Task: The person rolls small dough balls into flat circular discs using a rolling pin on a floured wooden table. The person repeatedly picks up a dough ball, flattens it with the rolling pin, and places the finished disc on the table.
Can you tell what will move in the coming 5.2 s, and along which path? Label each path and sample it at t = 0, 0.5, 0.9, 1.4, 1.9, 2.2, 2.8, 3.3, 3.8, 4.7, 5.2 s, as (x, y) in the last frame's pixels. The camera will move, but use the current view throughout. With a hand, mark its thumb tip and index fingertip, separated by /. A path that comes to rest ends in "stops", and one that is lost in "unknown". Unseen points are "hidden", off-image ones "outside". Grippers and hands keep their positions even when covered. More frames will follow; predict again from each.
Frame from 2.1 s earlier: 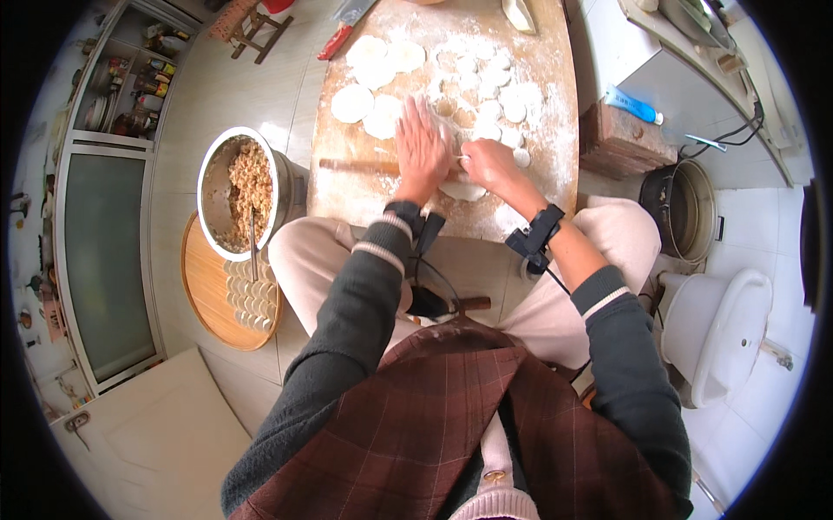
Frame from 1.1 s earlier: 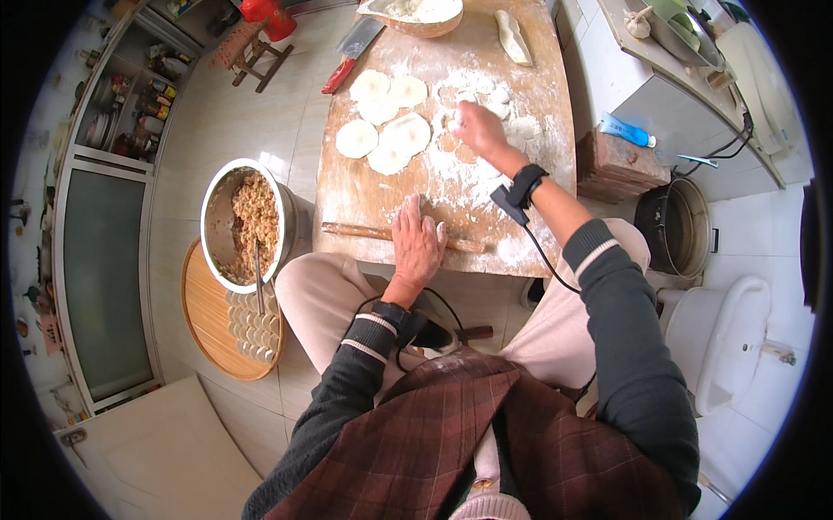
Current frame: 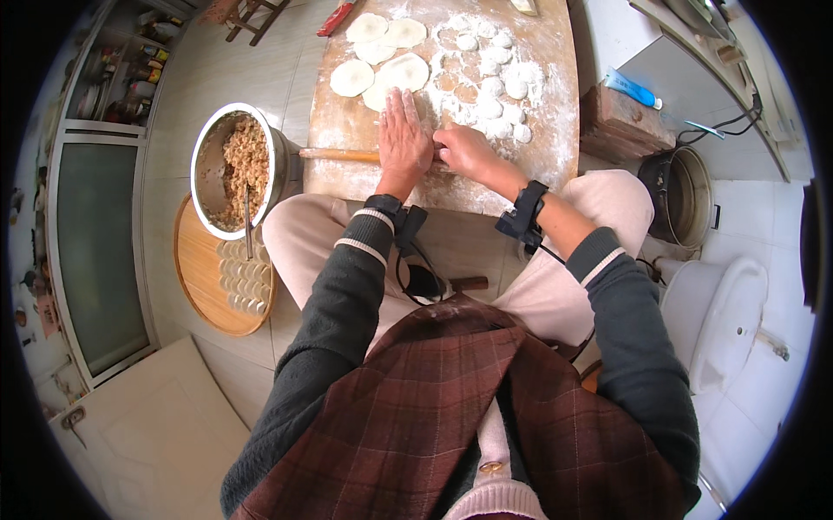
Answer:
wooden rolling pin: (379, 157) (380, 170) (381, 169) (381, 173) (383, 157) (383, 176) (387, 151) (388, 148) (389, 150) stops
white dough piece: (437, 153) (443, 155) (443, 154) (443, 154) (448, 152) (447, 152) (451, 164) (451, 158) stops
left hand: (425, 136)/(403, 104) (425, 140)/(408, 106) (424, 139)/(407, 106) (426, 142)/(407, 108) (430, 127)/(409, 93) (427, 146)/(409, 110) (432, 122)/(412, 88) (435, 118)/(413, 84) (436, 118)/(415, 86) stops
right hand: (440, 151)/(442, 144) (443, 150)/(447, 146) (445, 146)/(448, 145) (449, 151)/(451, 150) (449, 149)/(452, 147) (451, 145)/(450, 143) (454, 148)/(455, 145) (453, 145)/(458, 146) stops

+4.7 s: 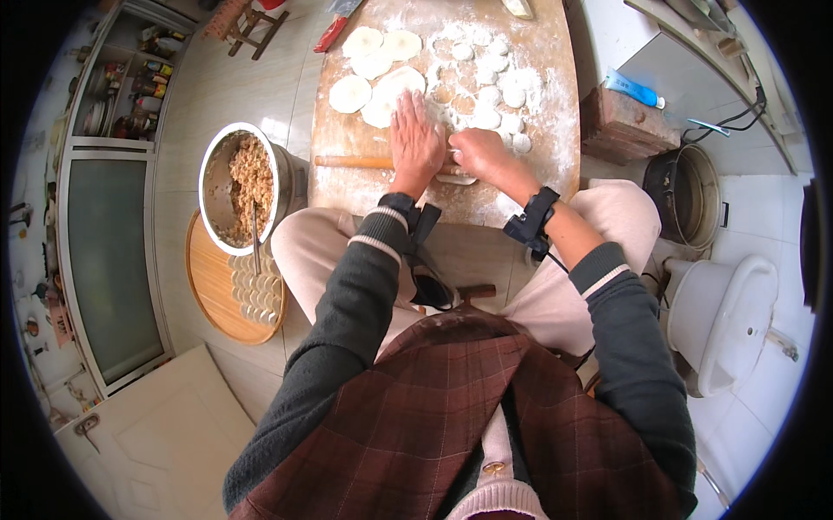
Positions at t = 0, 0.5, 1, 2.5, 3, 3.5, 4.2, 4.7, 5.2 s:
wooden rolling pin: (393, 164) (395, 167) (397, 170) (400, 188) (404, 198) (405, 195) (381, 185) (380, 186) (379, 172)
white dough piece: (456, 174) (457, 171) (458, 166) (463, 168) (464, 159) (432, 62) stops
white dough piece: (462, 52) (462, 52) (462, 52) (462, 52) (462, 52) (463, 51) (430, 141) (437, 170) (437, 165)
left hand: (437, 127)/(416, 95) (439, 133)/(417, 100) (441, 134)/(418, 103) (442, 168)/(425, 136) (444, 188)/(422, 155) (441, 187)/(430, 178) (410, 170)/(405, 157) (416, 155)/(400, 127) (422, 151)/(402, 119)
right hand: (456, 157)/(462, 154) (460, 156)/(462, 155) (463, 152)/(464, 151) (468, 155)/(470, 151) (462, 146)/(466, 143) (472, 50)/(469, 47) (432, 140)/(435, 134) (444, 162)/(445, 158) (442, 162)/(443, 157)

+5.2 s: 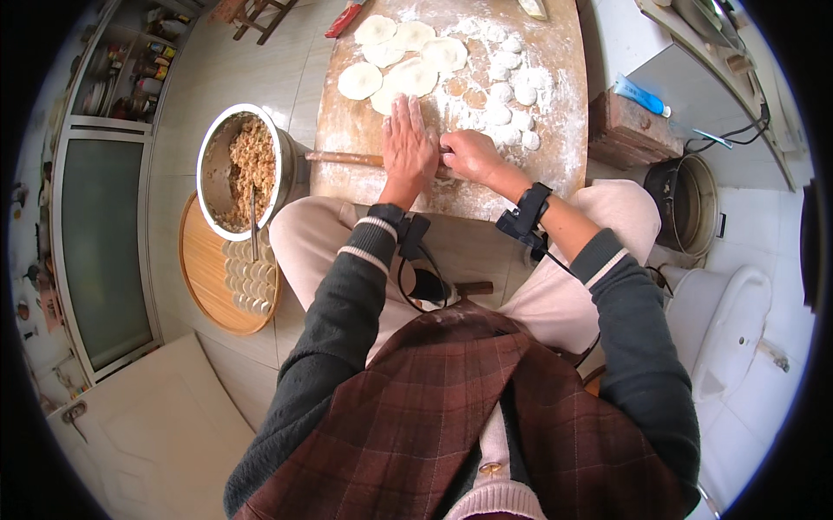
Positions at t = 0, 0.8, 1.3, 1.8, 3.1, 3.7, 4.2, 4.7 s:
wooden rolling pin: (384, 161) (385, 157) (388, 164) (391, 179) (394, 178) (396, 164) (398, 156) (399, 156)
white dough piece: (444, 157) (447, 164) (450, 158) (449, 161) (456, 160) (459, 159) (462, 164) (464, 165)
left hand: (429, 143)/(411, 110) (434, 135)/(412, 102) (434, 143)/(415, 109) (430, 154)/(414, 119) (436, 157)/(419, 121) (443, 140)/(424, 103) (443, 127)/(425, 93) (446, 127)/(427, 94)
right hand: (448, 155)/(450, 150) (447, 152)/(452, 147) (453, 151)/(456, 145) (455, 148)/(458, 146) (465, 147)/(464, 148) stops

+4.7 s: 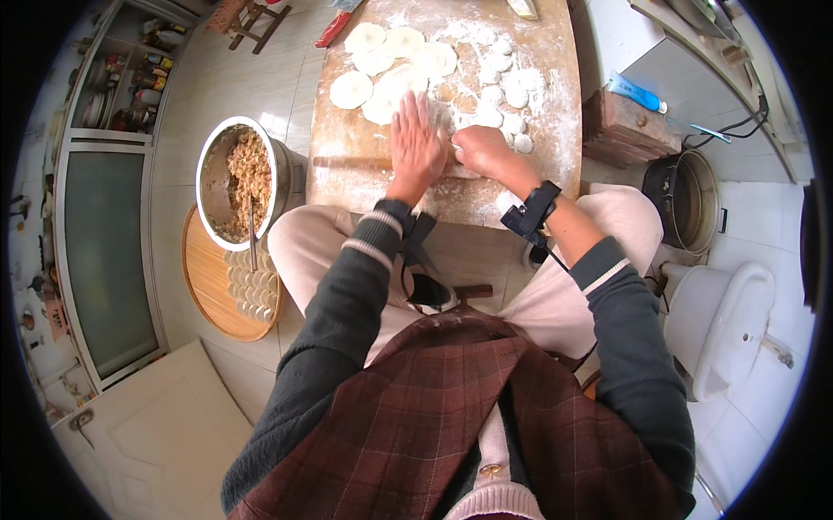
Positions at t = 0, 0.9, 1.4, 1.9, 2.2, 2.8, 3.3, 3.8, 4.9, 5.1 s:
wooden rolling pin: (393, 164) (396, 183) (398, 178) (401, 192) (405, 189) (402, 190) (404, 187) (376, 184) (374, 167) (375, 187)
white dough piece: (458, 170) (457, 166) (464, 166) (464, 158) (437, 23) (437, 10) stops
white dough piece: hidden hidden hidden hidden hidden (455, 32) (461, 38) (453, 139) (431, 161) (433, 171)
left hand: (439, 133)/(419, 100) (441, 161)/(424, 125) (443, 158)/(423, 123) (445, 179)/(423, 144) (445, 176)/(424, 142) (443, 177)/(432, 174) (445, 173)/(433, 168) (412, 168)/(405, 162) (418, 143)/(396, 110) (418, 151)/(399, 117)
right hand: (460, 151)/(463, 149) (466, 151)/(467, 147) (473, 150)/(473, 153) (460, 136)/(466, 139) (461, 40)/(466, 45) (466, 28)/(463, 27) (469, 50)/(465, 46) (455, 138)/(460, 129) (433, 158)/(440, 155) (435, 161)/(440, 158)

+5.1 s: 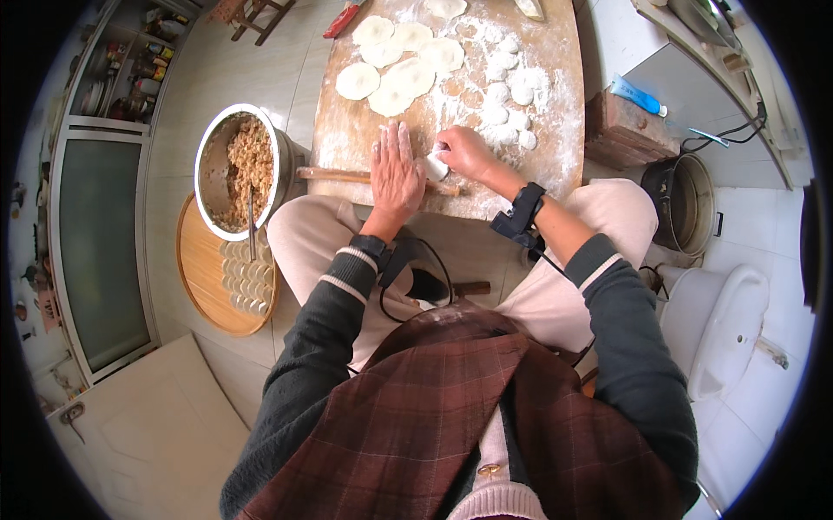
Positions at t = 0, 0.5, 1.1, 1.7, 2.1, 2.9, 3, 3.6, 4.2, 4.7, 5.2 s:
wooden rolling pin: (377, 179) (378, 166) (381, 175) (380, 165) (381, 163) (386, 169) (386, 155) (387, 164) (388, 185) stops
white dough piece: (436, 165) (438, 160) (442, 163) (444, 160) (446, 164) (450, 162) (450, 162) (452, 160) (453, 164) (452, 162) (460, 165)
left hand: (422, 145)/(404, 110) (420, 145)/(400, 111) (421, 144)/(402, 111) (425, 138)/(403, 105) (428, 136)/(405, 101) (432, 141)/(410, 105) (432, 127)/(408, 93) (431, 136)/(408, 105) (434, 164)/(413, 132) (435, 160)/(415, 126) (439, 154)/(419, 120)
right hand: (438, 155)/(444, 152) (442, 155)/(445, 151) (442, 152)/(447, 153) (448, 155)/(452, 152) (450, 152)/(454, 152) (453, 151)/(458, 149) (451, 149)/(458, 146) (458, 146)/(460, 145) (458, 142)/(462, 144) (459, 145)/(463, 142) (461, 148)/(464, 144)

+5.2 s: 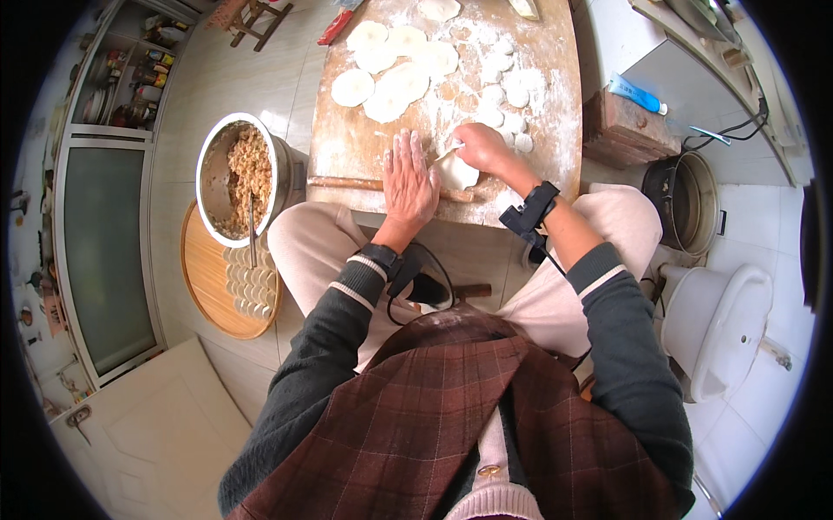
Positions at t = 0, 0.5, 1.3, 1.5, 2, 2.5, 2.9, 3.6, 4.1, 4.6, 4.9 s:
wooden rolling pin: (389, 186) (389, 194) (391, 192) (393, 165) (397, 157) (398, 189) (397, 190) (397, 190) (379, 184) (376, 179) (376, 165)
white dough piece: (457, 169) (454, 161) (455, 160) (462, 176) (462, 173) (445, 55) (453, 25) stops
white dough piece: hidden hidden hidden hidden hidden hidden (497, 21) (484, 37) (454, 107) (435, 165) (433, 161)
left hand: (436, 158)/(414, 125) (432, 179)/(414, 147) (439, 168)/(418, 134) (442, 134)/(418, 105) (446, 124)/(422, 95) (441, 176)/(420, 141) (441, 177)/(426, 147) (441, 177)/(430, 160) (418, 171)/(411, 161) (417, 154)/(398, 121) (420, 142)/(397, 110)
right hand: (458, 152)/(461, 147) (455, 147)/(461, 142) (461, 147)/(462, 140) (463, 152)/(464, 149) (466, 152)/(467, 152) (460, 53)/(466, 54) (498, 27)/(497, 25) (488, 46)/(491, 41) (456, 115)/(459, 111) (439, 161)/(440, 152) (437, 159)/(439, 153)

